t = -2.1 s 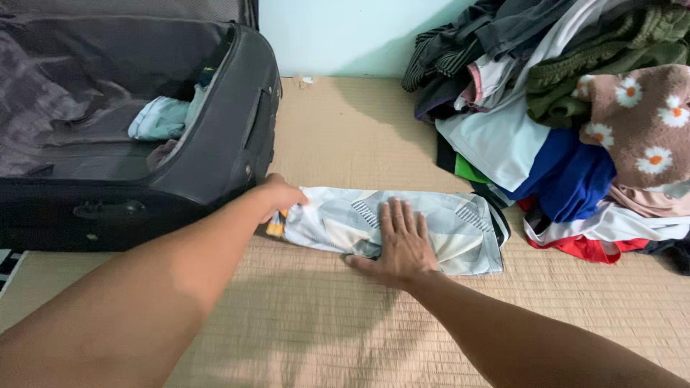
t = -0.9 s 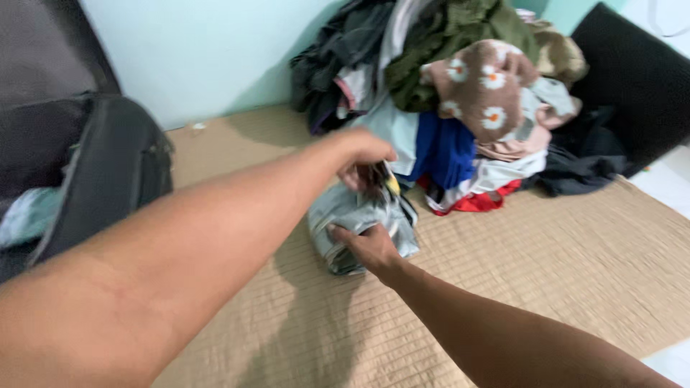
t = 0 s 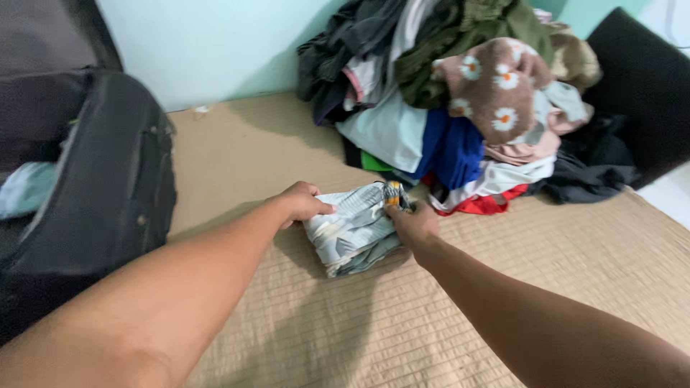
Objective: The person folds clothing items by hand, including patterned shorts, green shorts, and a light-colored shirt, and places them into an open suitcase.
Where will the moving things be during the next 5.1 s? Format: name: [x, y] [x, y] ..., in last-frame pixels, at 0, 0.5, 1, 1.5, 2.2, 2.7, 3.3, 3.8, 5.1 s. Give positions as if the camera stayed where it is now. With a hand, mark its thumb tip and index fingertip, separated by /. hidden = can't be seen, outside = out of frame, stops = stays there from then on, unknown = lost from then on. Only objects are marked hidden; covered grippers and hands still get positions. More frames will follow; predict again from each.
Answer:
light grey patterned shorts: [356, 228] [302, 240] [310, 236] [308, 239] [311, 239] [324, 237] [328, 230] [326, 227] [302, 245]
left hand: [336, 211]/[325, 205] [274, 220]/[269, 233] [288, 252]/[276, 231] [279, 235]/[280, 236] [287, 225]/[290, 246] [298, 235]/[290, 244] [296, 202]/[295, 202] [299, 189]/[298, 190] [284, 215]/[305, 228]
right hand: [387, 207]/[406, 206] [325, 217]/[344, 190] [344, 209]/[358, 204] [335, 225]/[349, 233] [328, 237]/[353, 255] [348, 228]/[363, 231] [355, 187]/[358, 198] [348, 185]/[342, 188] [300, 218]/[301, 227]

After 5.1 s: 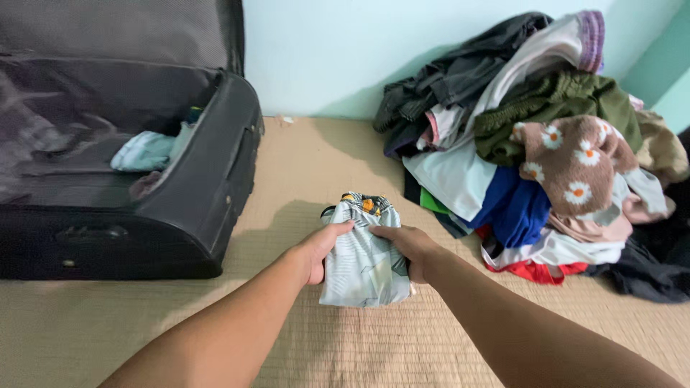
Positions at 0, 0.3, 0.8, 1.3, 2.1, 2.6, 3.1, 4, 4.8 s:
light grey patterned shorts: [363, 253] [345, 235] [301, 173] [175, 99] [150, 132] [183, 147] [151, 140] [164, 145] [152, 138]
left hand: [354, 223]/[367, 239] [335, 202]/[351, 219] [289, 136]/[310, 154] [157, 59]/[191, 82] [136, 104]/[149, 113] [172, 126]/[174, 133] [152, 134]/[156, 113] [161, 136]/[167, 113] [150, 119]/[136, 90]
right hand: [369, 228]/[366, 237] [354, 209]/[348, 218] [310, 145]/[313, 149] [178, 71]/[205, 63] [159, 115]/[170, 112] [192, 133]/[211, 133] [154, 142]/[161, 114] [163, 134]/[179, 114] [183, 117]/[188, 111]

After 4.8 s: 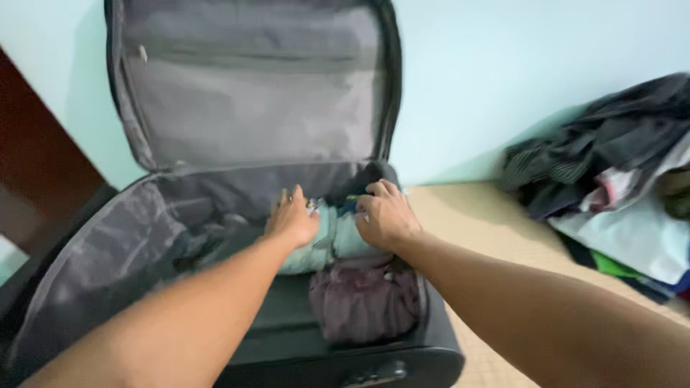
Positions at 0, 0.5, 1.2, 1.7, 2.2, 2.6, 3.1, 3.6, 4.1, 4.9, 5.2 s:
olive green shorts: [677, 192] [677, 192] [677, 192] outside [688, 169] [668, 163] [538, 220] [516, 277] [457, 357] [493, 352] [484, 347]
brown daisy-print cloth: outside outside outside outside outside outside outside outside [657, 360] outside outside
left hand: [316, 214]/[295, 184] [428, 191]/[405, 161] [652, 195]/[632, 168] outside outside outside [556, 159]/[543, 150] [516, 218]/[512, 233] [438, 309]/[423, 307] [632, 314]/[594, 303] [593, 318]/[560, 286]
right hand: [362, 209]/[359, 202] [492, 201]/[486, 195] outside outside outside outside [669, 184]/[671, 193] [671, 199]/[625, 215] [635, 345]/[605, 302] outside outside

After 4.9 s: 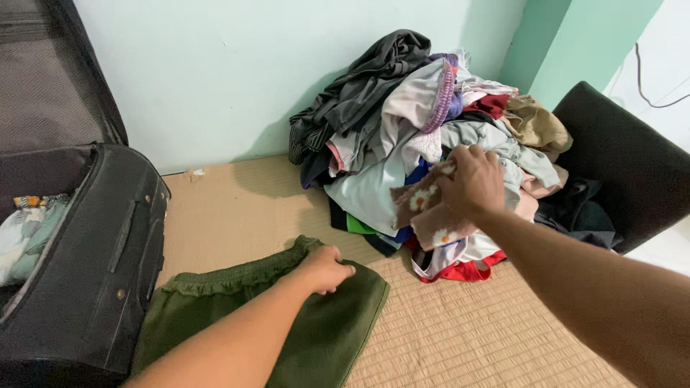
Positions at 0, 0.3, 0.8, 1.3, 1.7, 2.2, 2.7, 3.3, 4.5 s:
olive green shorts: [275, 318] [270, 315] [274, 326] [264, 327] [261, 322] [278, 301] [283, 307] [278, 314] [290, 306]
brown daisy-print cloth: [433, 207] [442, 235] [458, 229] [448, 223] stops
left hand: [352, 270]/[338, 262] [327, 277]/[311, 251] [286, 279]/[277, 267] [189, 296]/[165, 273] [197, 281]/[178, 280] [213, 263]/[182, 269] [191, 292]/[171, 307] [176, 326]/[164, 340] [271, 276]/[260, 254]
right hand: [442, 181]/[453, 161] [431, 218]/[447, 192] [404, 214]/[419, 178] [336, 242]/[343, 217] [296, 244]/[320, 239] [335, 243]/[359, 233] [369, 264]/[384, 272] [378, 280]/[396, 290] [379, 270]/[397, 264]

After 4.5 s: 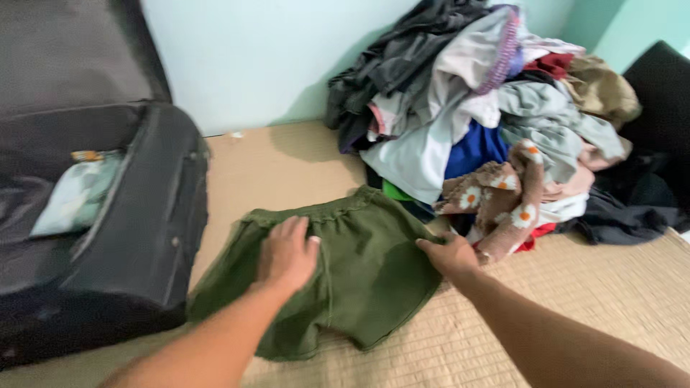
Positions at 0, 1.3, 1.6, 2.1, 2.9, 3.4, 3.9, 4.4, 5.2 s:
olive green shorts: [329, 269] [327, 267] [332, 266] [333, 268] [315, 266] [330, 266] [333, 271] [332, 268] [339, 277]
left hand: [314, 239]/[302, 217] [264, 214]/[258, 190] [277, 214]/[274, 207] [264, 207]/[264, 211] [286, 243]/[276, 217] [286, 249]/[277, 220] [286, 248]/[276, 218] [303, 239]/[310, 214] [343, 218]/[350, 196]
right hand: [418, 241]/[437, 237] [337, 205]/[350, 187] [352, 205]/[364, 189] [366, 195]/[377, 191] [319, 257]/[335, 225] [377, 262]/[411, 238] [381, 264]/[413, 239] [380, 266]/[412, 243] [386, 232]/[416, 215]

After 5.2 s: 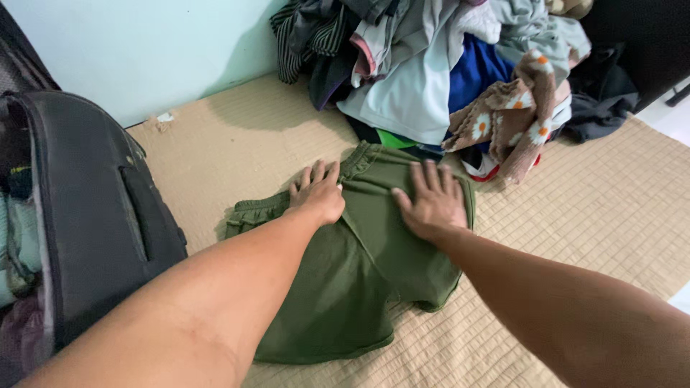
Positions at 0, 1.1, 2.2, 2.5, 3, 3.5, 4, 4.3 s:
olive green shorts: [356, 253] [360, 247] [345, 252] [345, 251] [358, 256] [358, 252] [319, 274] [290, 277]
left hand: [337, 188]/[334, 161] [352, 157]/[345, 131] [265, 203]/[243, 195] [349, 154]/[342, 128] [359, 152]/[368, 137] [356, 154]/[363, 143] [313, 144]/[324, 136] [264, 153]/[276, 154]
right hand: [396, 188]/[418, 159] [470, 188]/[477, 179] [441, 194]/[458, 171] [446, 182]/[450, 179] [446, 192]/[448, 190] [458, 195]/[458, 191] [374, 223]/[381, 212] [318, 268]/[325, 250]

